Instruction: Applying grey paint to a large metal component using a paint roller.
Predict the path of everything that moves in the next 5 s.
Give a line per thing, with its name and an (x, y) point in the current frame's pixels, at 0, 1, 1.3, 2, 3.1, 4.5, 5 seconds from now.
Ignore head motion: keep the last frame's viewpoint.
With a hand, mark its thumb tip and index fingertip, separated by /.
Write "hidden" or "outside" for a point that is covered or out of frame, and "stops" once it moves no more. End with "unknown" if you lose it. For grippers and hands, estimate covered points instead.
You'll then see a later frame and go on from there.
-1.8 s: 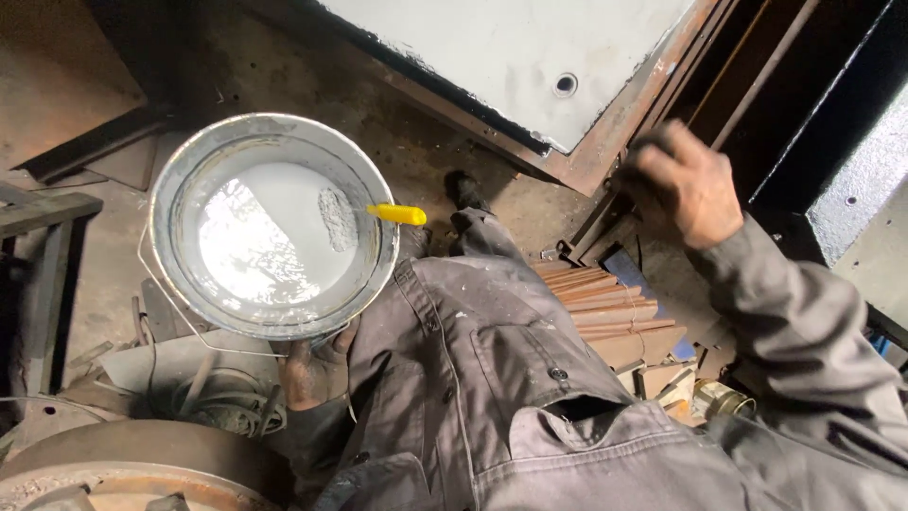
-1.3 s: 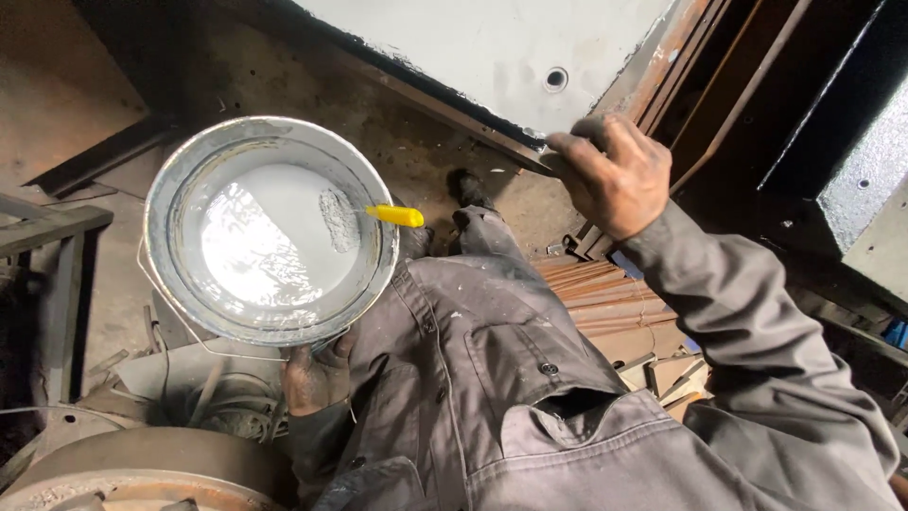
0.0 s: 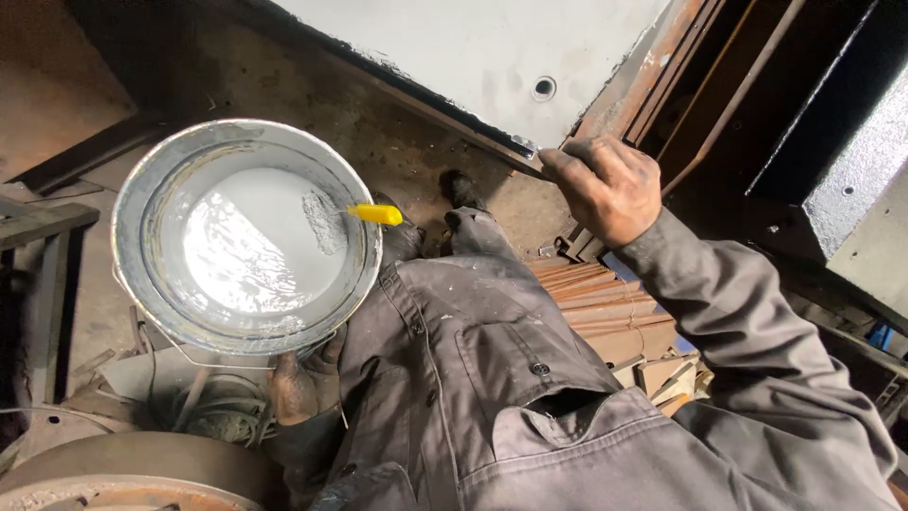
metal paint bucket: (247, 237) (248, 239) (247, 234) (260, 238) (279, 228) (329, 215) (328, 211)
paint roller with yellow handle: (349, 212) (350, 212) (349, 209) (344, 212) (361, 222) (393, 264) (405, 264)
left hand: (303, 342)/(300, 317) (292, 346)/(289, 313) (291, 342)/(293, 308) (284, 342)/(307, 330) (276, 342)/(279, 317) (317, 318)/(315, 287) (311, 312)/(312, 286)
right hand: (557, 170)/(544, 156) (596, 190)/(601, 178) (565, 190)/(562, 177) (555, 165)/(558, 154) (484, 279)/(485, 247) (460, 298)/(463, 278) (478, 308)/(453, 270)

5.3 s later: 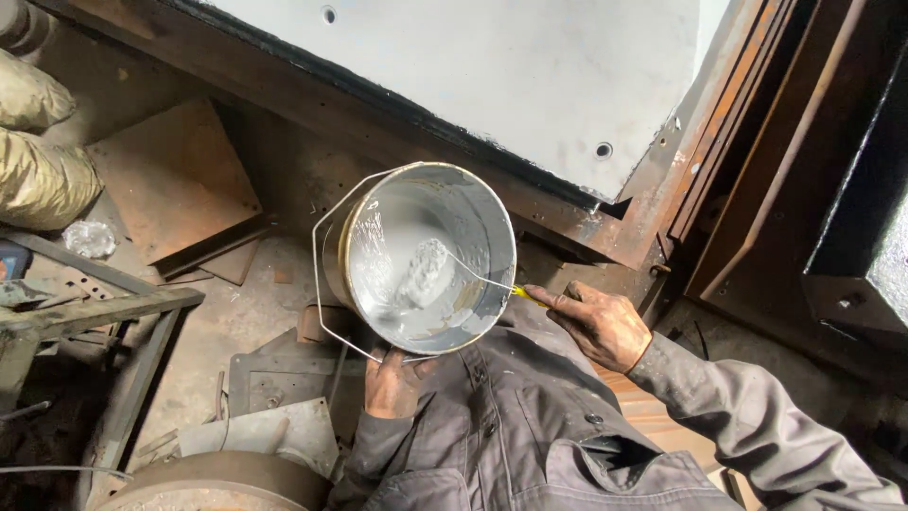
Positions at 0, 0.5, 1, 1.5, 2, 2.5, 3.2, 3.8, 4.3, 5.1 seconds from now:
metal paint bucket: (421, 258) (428, 263) (443, 262) (430, 252) (436, 245) (450, 249) (462, 261) (466, 255) (480, 248) (444, 254)
paint roller with yellow handle: (491, 281) (502, 276) (506, 269) (494, 270) (518, 278) (545, 271) (562, 273) (573, 257) (570, 259) (678, 201)
left hand: (399, 342)/(403, 321) (405, 350)/(409, 322) (413, 347)/(407, 321) (398, 344)/(408, 324) (416, 336)/(422, 315) (438, 342)/(445, 323) (459, 350)/(463, 329) (462, 344)/(468, 328) (471, 341)/(471, 322) (453, 342)/(455, 325)
right hand: (554, 320)/(531, 286) (569, 315)/(544, 281) (575, 301)/(538, 266) (557, 306)/(537, 271) (587, 301)/(565, 275) (609, 298)/(585, 272) (634, 296)/(612, 272) (637, 298)/(628, 266) (643, 285)/(629, 270) (735, 277)/(728, 241)

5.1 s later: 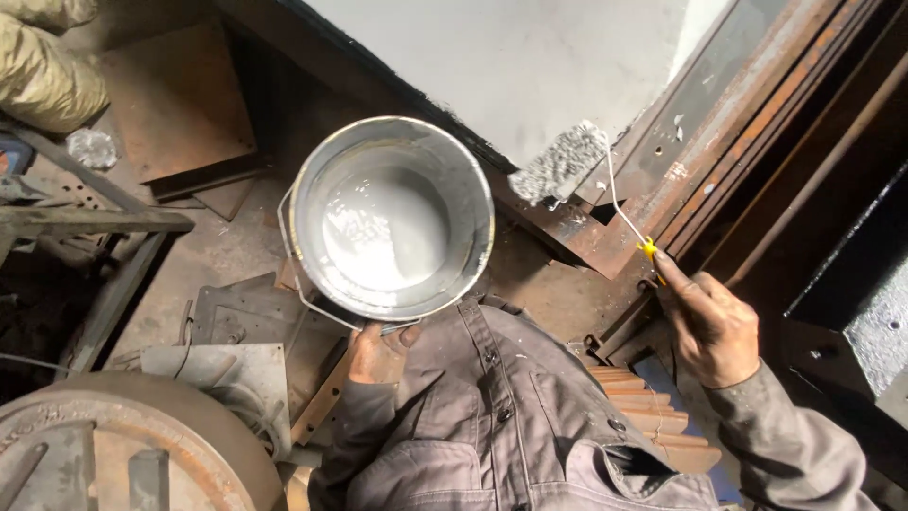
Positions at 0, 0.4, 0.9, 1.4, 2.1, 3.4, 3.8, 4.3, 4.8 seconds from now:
metal paint bucket: (390, 220) (336, 211) (286, 198) (291, 183) (241, 137) (254, 121) (298, 131) (295, 163) (307, 168)
paint roller with yellow handle: (619, 209) (584, 159) (458, 39) (625, 226) (596, 157) outside (651, 108) (642, 152) (651, 28)
left hand: (381, 310)/(388, 294) (341, 294)/(356, 281) (296, 285)/(313, 273) (310, 271)/(328, 261) (296, 194)/(314, 190) (269, 186)/(293, 175) (281, 210)/(304, 195) (302, 261)/(318, 242) (316, 252)/(331, 232)
right hand: (659, 298)/(656, 259) (631, 227)/(615, 187) (515, 91)/(489, 58) (660, 313)/(653, 269) (569, 231)/(592, 193) (646, 83)/(666, 36) (633, 202)/(657, 159) (623, 244)/(647, 202) (650, 148)/(665, 99)

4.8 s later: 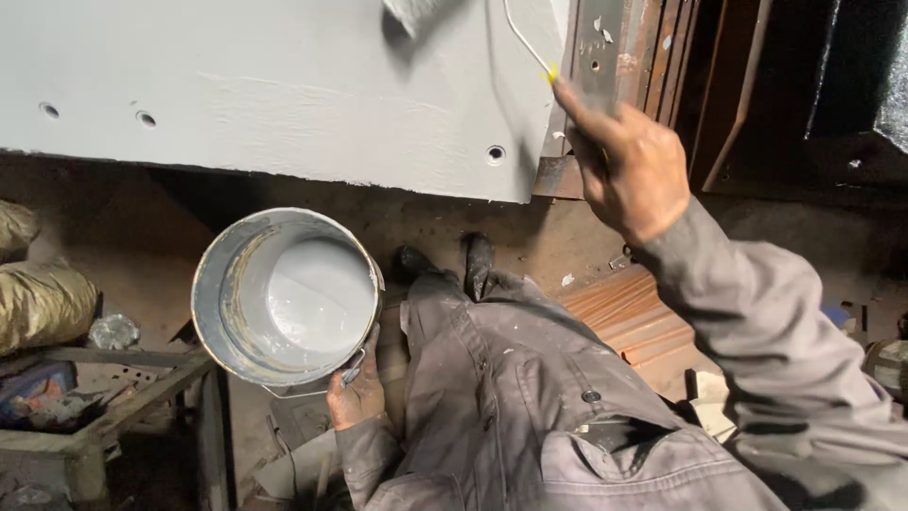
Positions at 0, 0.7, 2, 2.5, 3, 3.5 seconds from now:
metal paint bucket: (287, 297) (273, 303) (180, 295) (173, 287) (186, 275) (204, 276)
paint roller with yellow handle: (516, 34) (253, 15) (258, 144) (189, 123) (318, 97) outside
left hand: (338, 366)/(341, 334) (314, 364)/(329, 341) (221, 358)/(240, 333) (203, 358)/(216, 330) (208, 348)/(214, 332) (234, 375)/(250, 365)
right hand: (580, 145)/(568, 96) (367, 64)/(308, 32) (346, 172)/(292, 154) (274, 152)/(230, 137) (402, 168)/(353, 116) outside

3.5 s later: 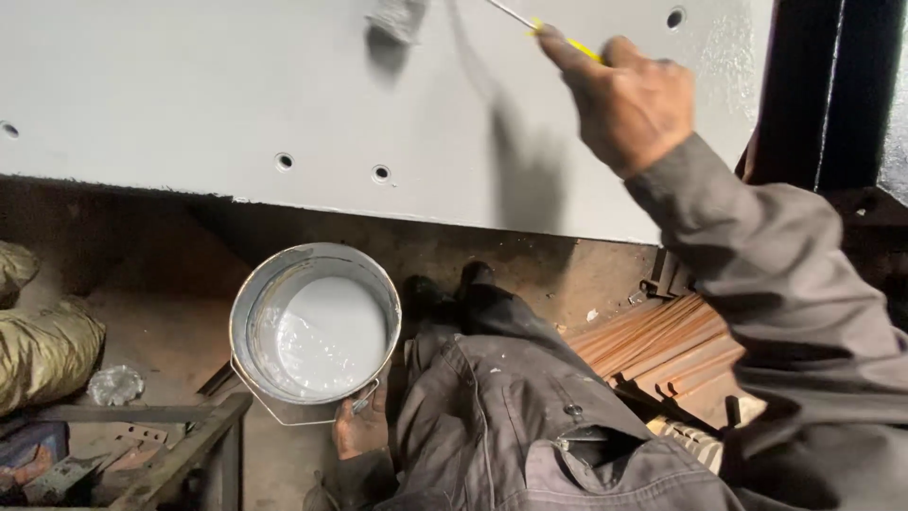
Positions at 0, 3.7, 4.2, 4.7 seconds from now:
paint roller with yellow handle: (502, 9) hidden hidden (560, 21)

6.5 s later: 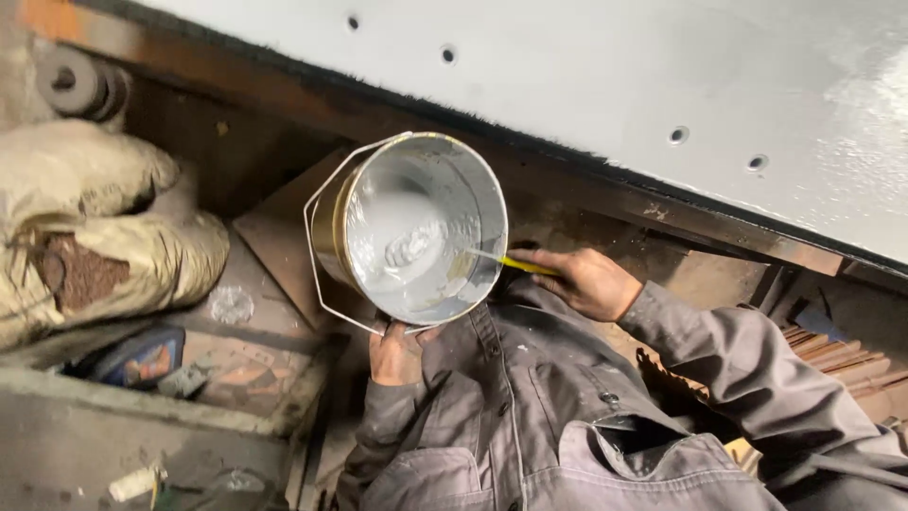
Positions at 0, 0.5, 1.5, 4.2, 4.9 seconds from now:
metal paint bucket: (414, 229) (428, 235) (472, 255) (430, 263) (391, 279)
paint roller with yellow handle: (481, 254) (515, 257) (674, 192) (627, 5) (567, 57)
left hand: (407, 314)/(412, 295) (422, 318)/(421, 300) (485, 336)/(488, 319) (451, 337)/(454, 320) (417, 351)/(420, 332)
right hand: (537, 282)/(511, 249) (580, 279)/(553, 249) (771, 250)/(756, 214) (805, 51)/(774, 26) (540, 66)/(495, 63)

